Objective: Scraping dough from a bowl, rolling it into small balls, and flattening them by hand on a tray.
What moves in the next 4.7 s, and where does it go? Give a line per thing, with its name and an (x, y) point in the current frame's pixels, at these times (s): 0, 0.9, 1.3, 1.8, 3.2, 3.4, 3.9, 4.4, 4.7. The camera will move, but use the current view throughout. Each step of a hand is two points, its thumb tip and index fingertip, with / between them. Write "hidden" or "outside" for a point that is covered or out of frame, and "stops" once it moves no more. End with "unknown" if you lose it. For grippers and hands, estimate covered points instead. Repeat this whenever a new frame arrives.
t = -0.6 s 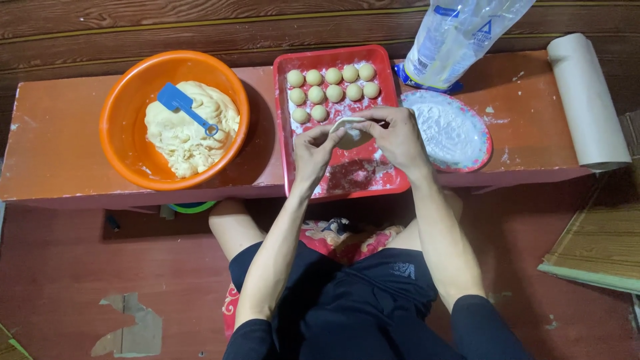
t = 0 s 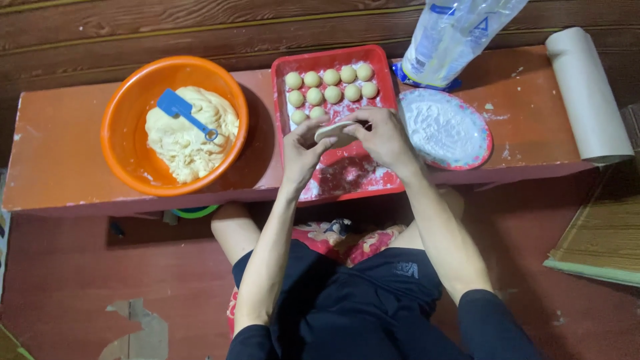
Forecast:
flattened dough disc: (337, 133) (357, 139) (346, 133) (352, 130) (349, 133) (344, 132) (355, 134) (341, 131) (343, 134)
left hand: (337, 132)/(330, 116) (352, 135)/(355, 129) (339, 123)/(340, 115) (351, 126)/(339, 107) (349, 125)/(348, 121) (342, 123)/(342, 116) (355, 137)/(349, 122) (337, 124)/(343, 112) (348, 133)/(343, 115)
right hand: (345, 129)/(341, 121) (358, 128)/(346, 120) (354, 140)/(349, 115) (363, 115)/(356, 106) (355, 118)/(350, 100) (358, 122)/(356, 109) (359, 121)/(354, 116) (346, 142)/(349, 128) (354, 128)/(349, 121)

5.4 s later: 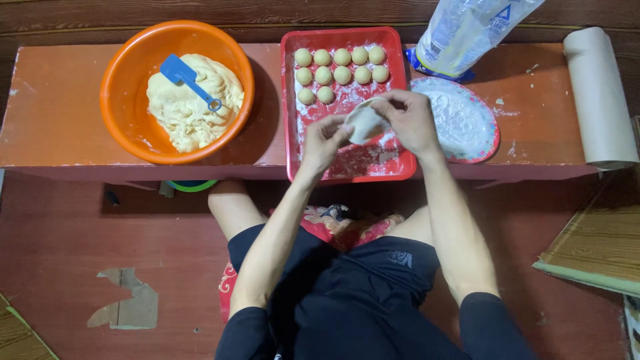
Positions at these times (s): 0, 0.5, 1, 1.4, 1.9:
flattened dough disc: (365, 122) (344, 138) (329, 140) (334, 141) (334, 136)
left hand: (354, 126)/(353, 116) (292, 112)/(338, 108) (281, 125)/(324, 97) (279, 135)/(321, 101) (274, 127)/(331, 96)
right hand: (369, 104)/(367, 102) (339, 111)/(332, 108) (336, 162)/(332, 153) (326, 164)/(329, 161) (331, 159)/(332, 159)

